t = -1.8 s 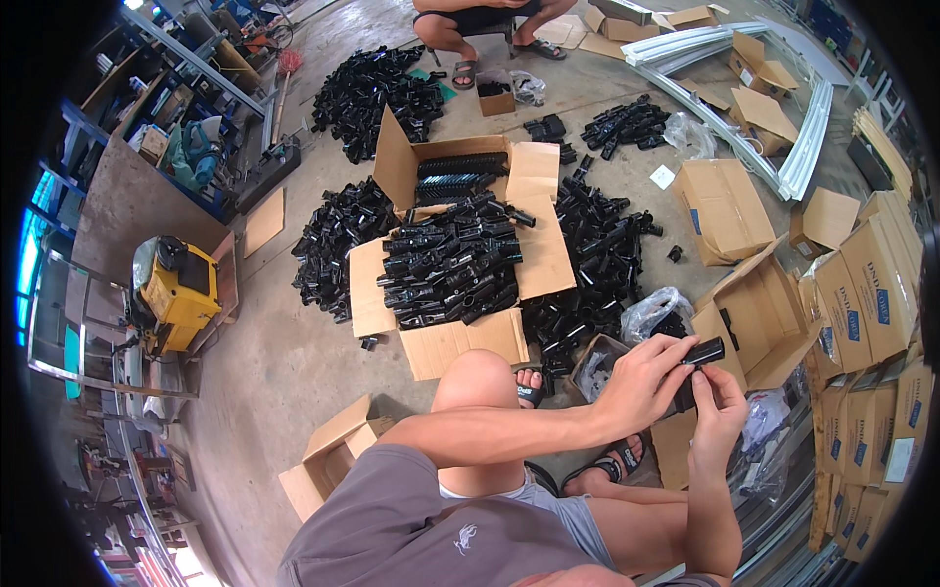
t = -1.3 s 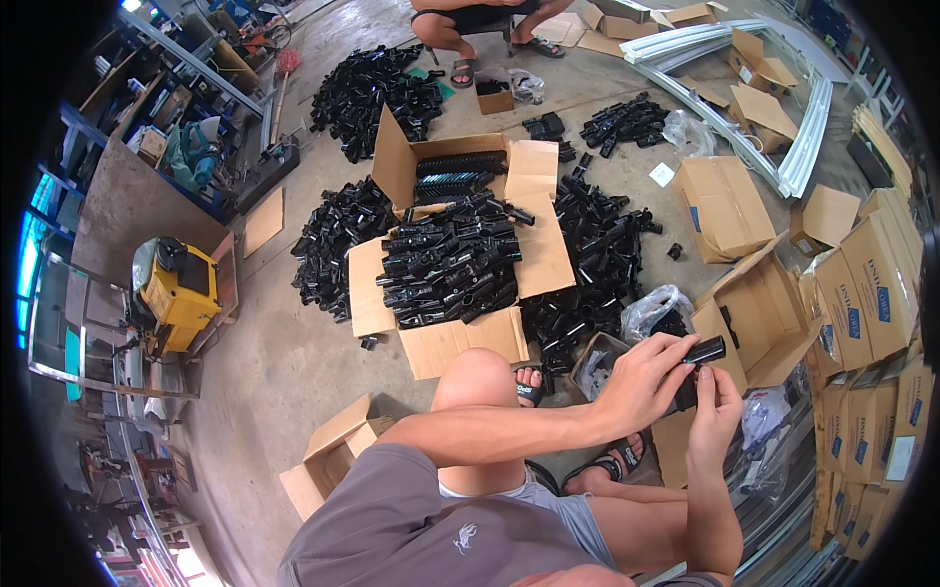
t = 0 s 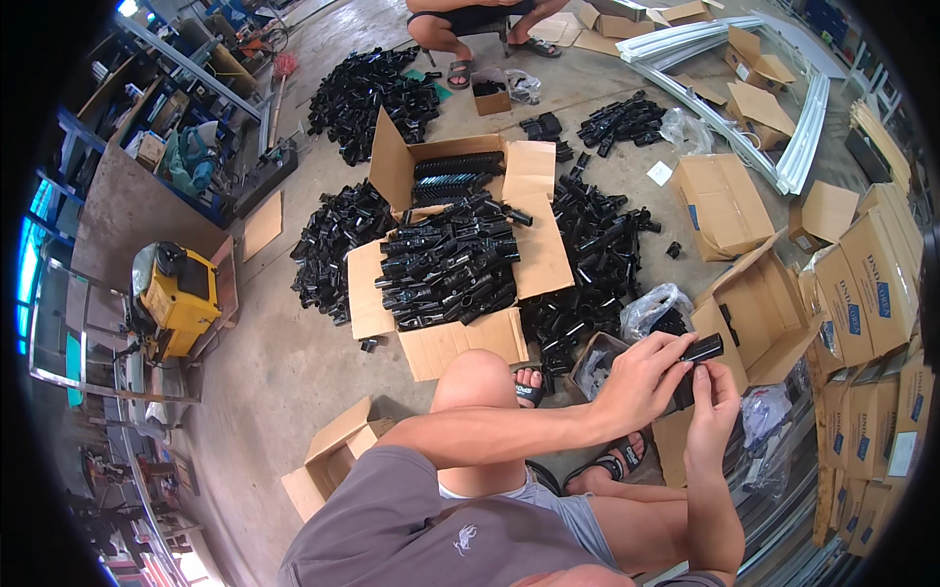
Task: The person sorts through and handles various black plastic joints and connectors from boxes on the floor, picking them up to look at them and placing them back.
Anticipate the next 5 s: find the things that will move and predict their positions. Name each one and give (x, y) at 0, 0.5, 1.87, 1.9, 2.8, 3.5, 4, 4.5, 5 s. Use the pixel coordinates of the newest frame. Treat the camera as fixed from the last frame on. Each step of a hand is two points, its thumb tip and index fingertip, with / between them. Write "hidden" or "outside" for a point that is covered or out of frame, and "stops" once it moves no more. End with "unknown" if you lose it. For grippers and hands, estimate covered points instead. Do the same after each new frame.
black pipe joint connector: (690, 360) (690, 359) (691, 347) (691, 346) (692, 332) (636, 246) (651, 261) stops
left hand: (683, 365)/(695, 332) (684, 366)/(697, 332) (673, 380)/(669, 375) (672, 380)/(668, 372) (673, 357)/(676, 361) (626, 287)/(614, 267) (632, 297)/(622, 267) (640, 295)/(630, 266) (629, 293)/(621, 265)
right hand: (700, 371)/(698, 363) (704, 368)/(699, 361) (726, 348)/(703, 348) (725, 348)/(701, 349) (728, 339)/(694, 335) (664, 334)/(667, 338) (659, 328)/(665, 333) (676, 323)/(674, 330) (706, 314)/(706, 307)

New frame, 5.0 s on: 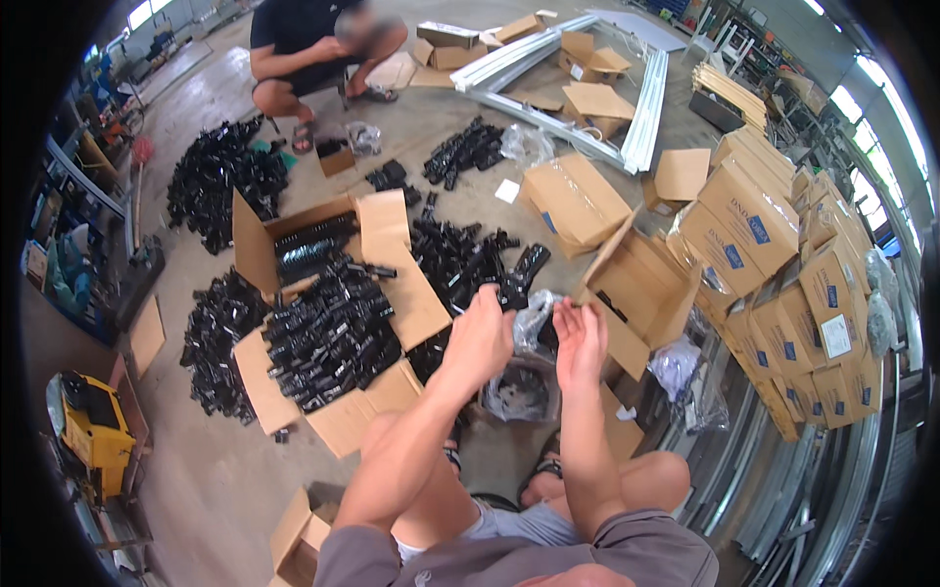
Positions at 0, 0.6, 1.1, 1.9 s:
black pipe joint connector: (521, 277) (548, 287) (535, 285) (483, 242)
left hand: (508, 315)/(493, 292) (527, 329)/(516, 302) (525, 321)/(511, 288) (458, 260)/(497, 249)
right hand: (587, 308)/(585, 302) (533, 310)/(528, 296) (576, 294)/(571, 279) (514, 378)/(517, 376)

